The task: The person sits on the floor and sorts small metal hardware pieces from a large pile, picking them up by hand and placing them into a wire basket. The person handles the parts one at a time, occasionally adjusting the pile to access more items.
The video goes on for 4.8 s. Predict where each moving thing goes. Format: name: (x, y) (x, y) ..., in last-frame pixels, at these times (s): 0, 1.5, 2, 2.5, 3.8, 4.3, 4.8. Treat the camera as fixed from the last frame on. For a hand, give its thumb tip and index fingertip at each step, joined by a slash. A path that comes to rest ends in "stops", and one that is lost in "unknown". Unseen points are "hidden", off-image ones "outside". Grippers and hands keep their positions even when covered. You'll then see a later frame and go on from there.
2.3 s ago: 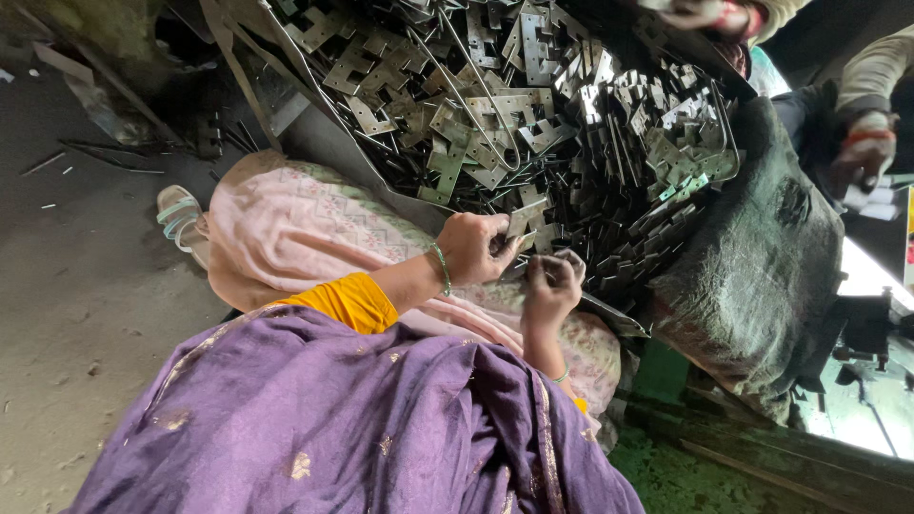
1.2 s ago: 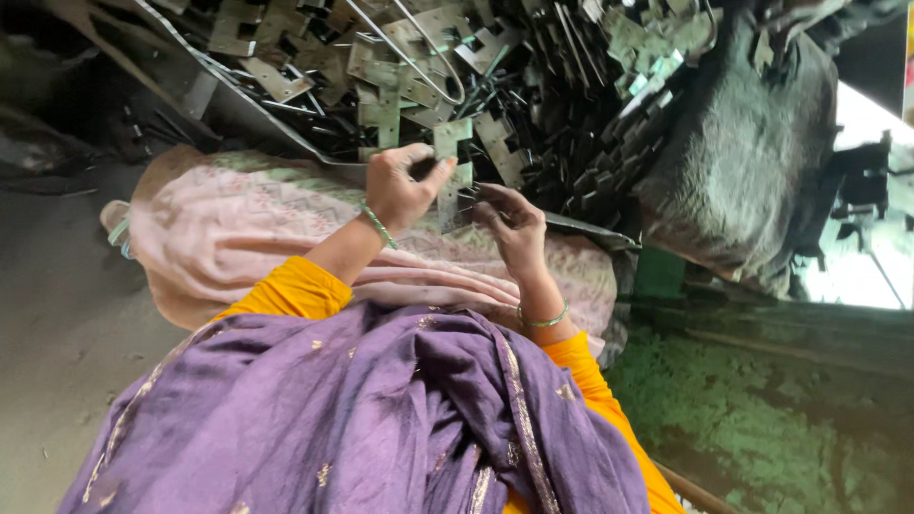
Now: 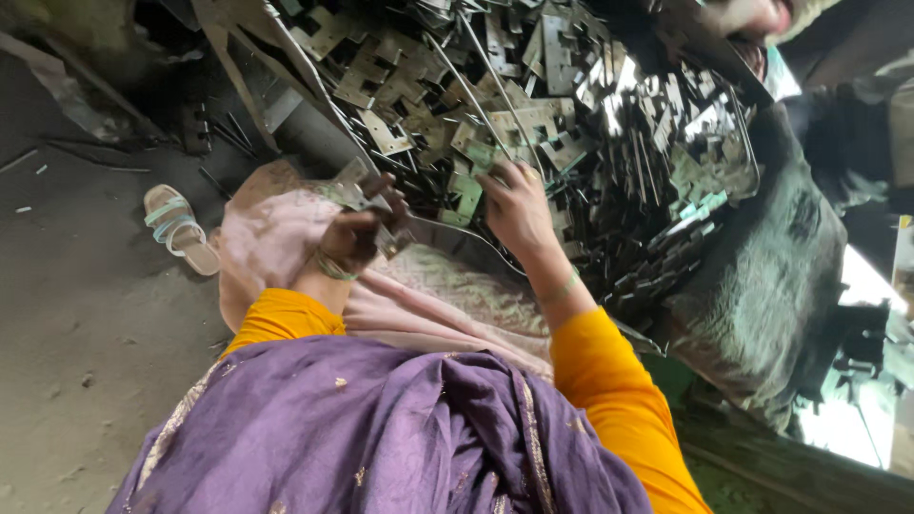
notched metal hinge leaf: hidden (578, 243) (579, 228) (610, 278) (661, 254) (783, 294) (795, 317)
notched metal hinge leaf: hidden hidden (575, 262) (512, 221) (666, 254) (783, 293) (792, 315)
notched metal hinge leaf: hidden hidden hidden hidden hidden (512, 200) (565, 197)
left hand: (371, 219)/(389, 181) (498, 228)/(514, 222) (519, 239)/(524, 235) (477, 182)/(491, 190) (534, 248)/(524, 196) (489, 194)/(500, 192) (548, 213)/(561, 177)
right hand: (491, 192)/(477, 177) (565, 275)/(589, 255) (568, 249)/(573, 240) (637, 267)/(634, 270) (639, 284)/(635, 262) (728, 301)/(751, 288) (576, 264)/(585, 250)

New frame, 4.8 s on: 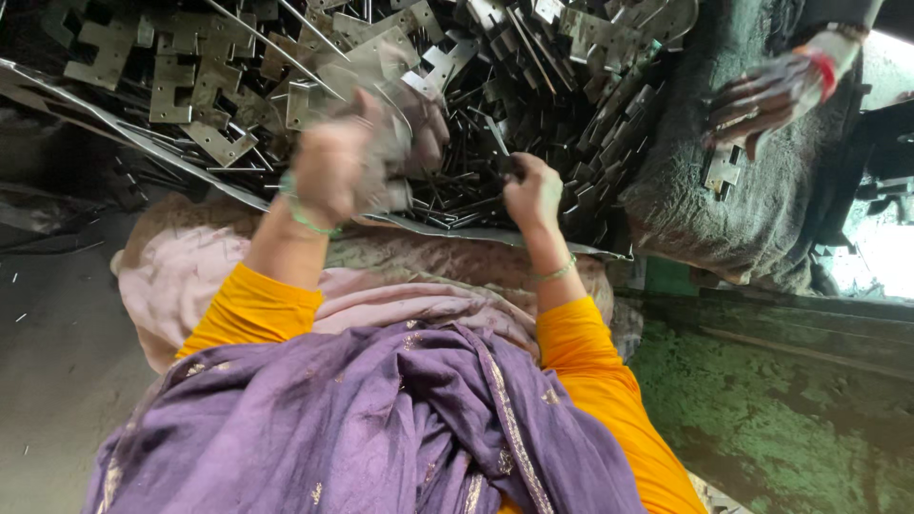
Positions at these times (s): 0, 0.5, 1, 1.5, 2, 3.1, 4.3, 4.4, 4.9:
notched metal hinge leaf: (378, 136) (463, 196) (433, 206) (596, 182) (724, 151) (724, 151) hidden hidden hidden
notched metal hinge leaf: (500, 146) (559, 176) (465, 218) (601, 182) (727, 151) (727, 151) hidden hidden hidden
notched metal hinge leaf: hidden hidden hidden hidden (344, 118) (354, 177) (391, 154) (379, 187) (491, 192)
notched metal hinge leaf: hidden hidden hidden hidden hidden (512, 155) (550, 189) (527, 187) (497, 215)
left hand: (388, 157)/(385, 106) (446, 183)/(453, 179) (438, 189)/(460, 183) (377, 136)/(336, 88) (319, 105)/(297, 100) (366, 177)/(350, 156) (431, 154)/(436, 148) (416, 152)/(425, 136) (486, 224)/(461, 169)
right hand: (509, 176)/(513, 156) (553, 204)/(560, 181) (483, 254)/(478, 212) (606, 188)/(616, 157) (643, 149)/(647, 127) (544, 152)/(549, 142) (554, 218)/(567, 181) (535, 218)/(548, 179) (514, 219)/(510, 185)

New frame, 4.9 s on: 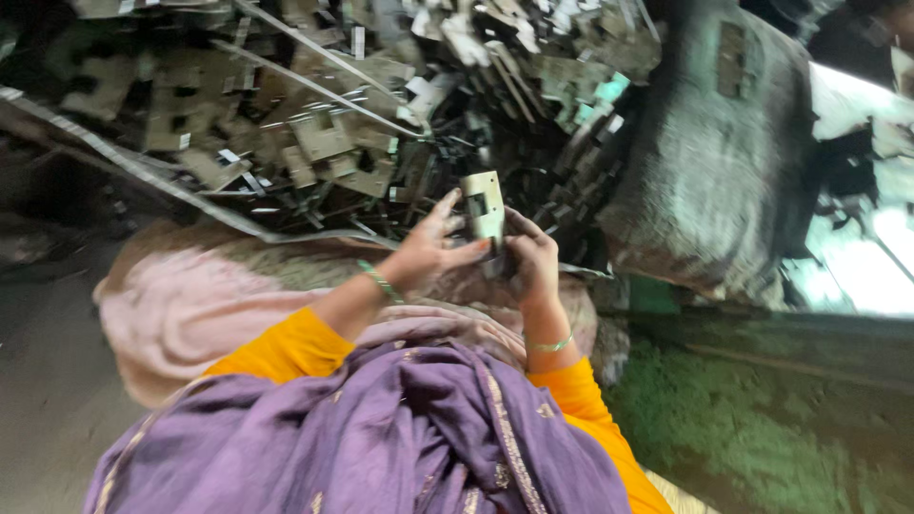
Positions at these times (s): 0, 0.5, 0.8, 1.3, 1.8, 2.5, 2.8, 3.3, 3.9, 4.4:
notched metal hinge leaf: (483, 207) (721, 185) (695, 193) (695, 193) (695, 193) hidden hidden hidden hidden hidden
notched metal hinge leaf: (488, 228) (720, 188) (697, 195) (697, 195) (697, 195) hidden hidden hidden hidden hidden
notched metal hinge leaf: hidden hidden (391, 190) (360, 174) (354, 160) (446, 210) (399, 154) (424, 231) (761, 188) (697, 178)
notched metal hinge leaf: hidden hidden hidden hidden (519, 185) (538, 234) (573, 215) (448, 250) (763, 191) (700, 181)
notched metal hinge leaf: hidden hidden hidden hidden hidden hidden hidden (365, 200) (382, 192) (365, 180)
left hand: (478, 241)/(454, 191) (375, 212)/(365, 178) (400, 219)/(389, 199) (360, 186)/(358, 173) (348, 197)/(338, 152) (439, 201)/(437, 202) (407, 165)/(396, 148) (432, 205)/(438, 196) (345, 232)/(367, 221) (350, 168)/(364, 168)
right hand: (505, 237)/(501, 205) (707, 196)/(731, 160) (584, 174)/(623, 146) (585, 152)/(609, 123) (547, 186)/(558, 175) (556, 236)/(561, 223) (591, 236)/(595, 221) (460, 264)/(459, 223) (734, 201)/(763, 168) (504, 182)/(494, 150)

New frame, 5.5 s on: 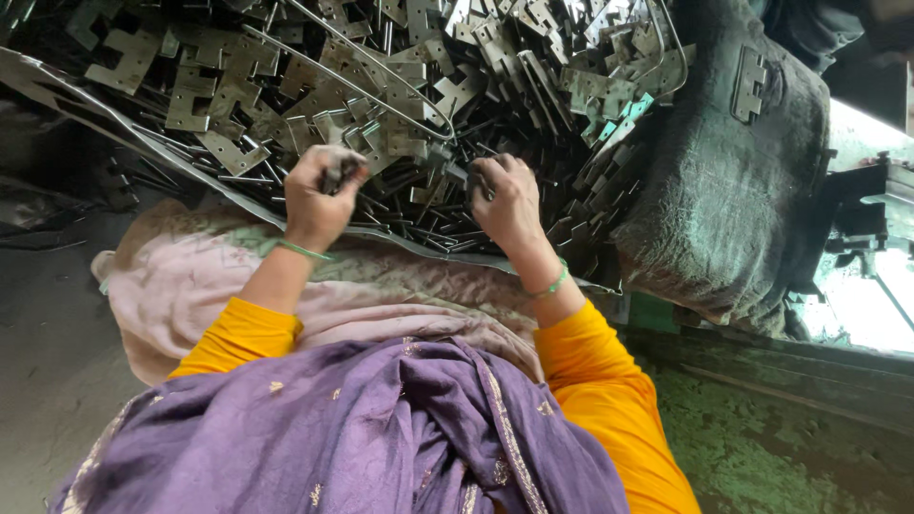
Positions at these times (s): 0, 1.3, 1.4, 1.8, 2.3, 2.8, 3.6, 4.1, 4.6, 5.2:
notched metal hinge leaf: (343, 168) (557, 176) (645, 200) (692, 186) (722, 192) hidden hidden hidden hidden hidden
notched metal hinge leaf: (457, 168) (557, 184) (648, 203) (694, 189) (724, 195) hidden hidden hidden hidden hidden
notched metal hinge leaf: hidden hidden hidden (409, 139) (338, 106) (403, 210) (399, 205) (409, 212) (414, 193) (409, 205)
notched metal hinge leaf: hidden hidden hidden hidden hidden hidden hidden (533, 177) (509, 205) (488, 223)
left hand: (363, 168)/(351, 163) (427, 181)/(418, 141) (416, 167)/(409, 131) (423, 178)/(418, 158) (325, 88)/(348, 86) (388, 208)/(388, 211) (382, 209)/(391, 194) (399, 214)/(408, 195) (390, 186)/(390, 187) (386, 191)/(386, 194)
right hand: (482, 185)/(481, 167) (566, 207)/(565, 186) (631, 197)/(634, 188) (659, 207)/(666, 182) (567, 231)/(555, 215) (566, 218)/(555, 212) (558, 218)/(547, 212) (539, 183)/(533, 171) (502, 211)/(509, 195) (505, 220)/(506, 208)

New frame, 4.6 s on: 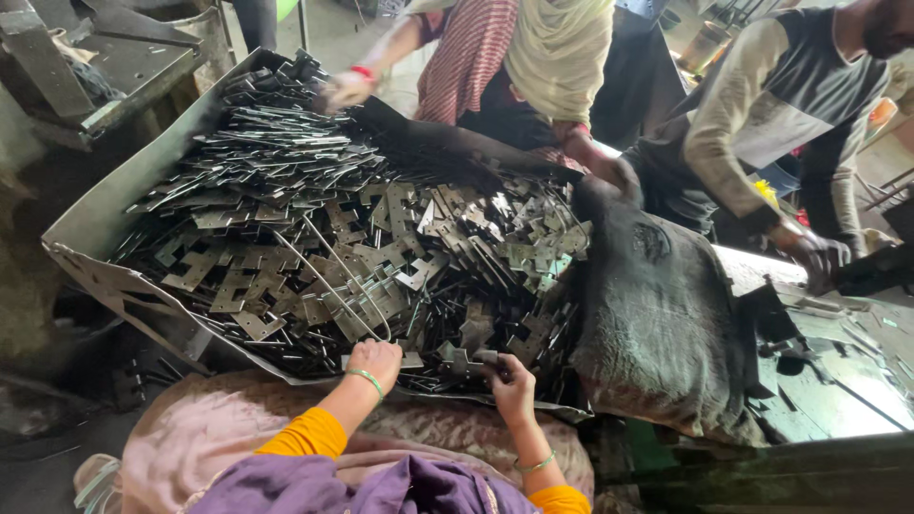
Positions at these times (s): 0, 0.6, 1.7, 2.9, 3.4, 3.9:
notched metal hinge leaf: (407, 360) (403, 373) (338, 320) (571, 319) (632, 338) (632, 338)
notched metal hinge leaf: (486, 360) (471, 382) (519, 370) (571, 323) (635, 340) (635, 340)
notched metal hinge leaf: hidden hidden hidden hidden (353, 323) (275, 316)
left hand: (388, 358)/(388, 360) (384, 363)/(385, 366) (369, 300)/(376, 310) (349, 353)/(362, 323) (364, 324)/(367, 319) (265, 282)/(288, 279)
right hand: (484, 368)/(488, 354) (488, 376)/(487, 365) (523, 384)/(519, 356) (583, 356)/(589, 328) (612, 345)/(612, 323) (510, 371)/(506, 359)

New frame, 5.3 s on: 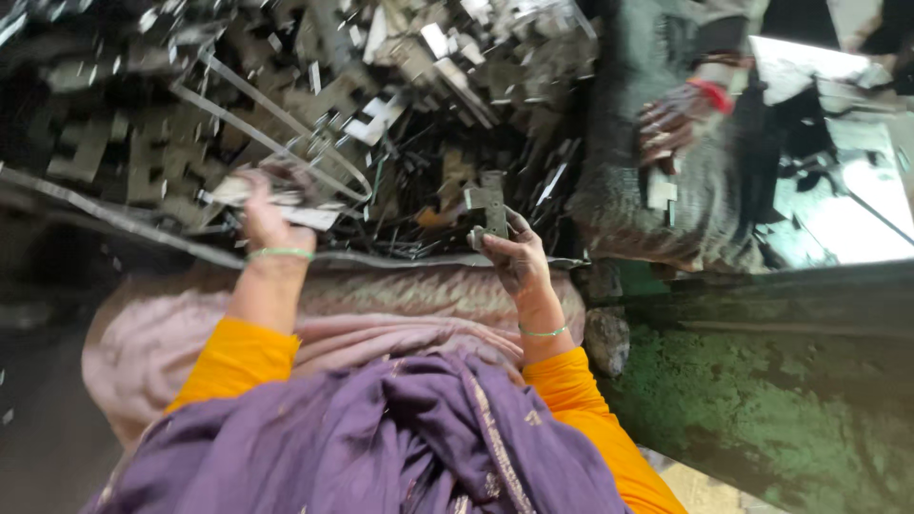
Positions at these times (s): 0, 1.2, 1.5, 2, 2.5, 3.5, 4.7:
U-shaped bent metal wire: (278, 131) (219, 148) (134, 150) (127, 178) stops
notched metal hinge leaf: (271, 200) (503, 200) (510, 200) (489, 199) (682, 159) (635, 158) hidden
notched metal hinge leaf: (490, 207) (502, 205) (509, 205) (488, 204) (683, 163) (638, 160) hidden
notched metal hinge leaf: hidden hidden hidden hidden hidden (356, 222) (379, 248)
notched metal hinge leaf: hidden hidden hidden hidden hidden (452, 185) (400, 246)
left hand: (258, 172)/(272, 169) (256, 222)/(282, 209) (125, 258)/(143, 240) (300, 210)/(246, 171) (319, 204)/(288, 182) (356, 233)/(353, 225) (345, 209)/(383, 215)
right hand: (490, 240)/(494, 208) (512, 228)/(523, 197) (518, 225)/(528, 194) (500, 224)/(509, 194) (662, 171)/(680, 127) (458, 223)/(446, 215) (412, 270)/(406, 228)

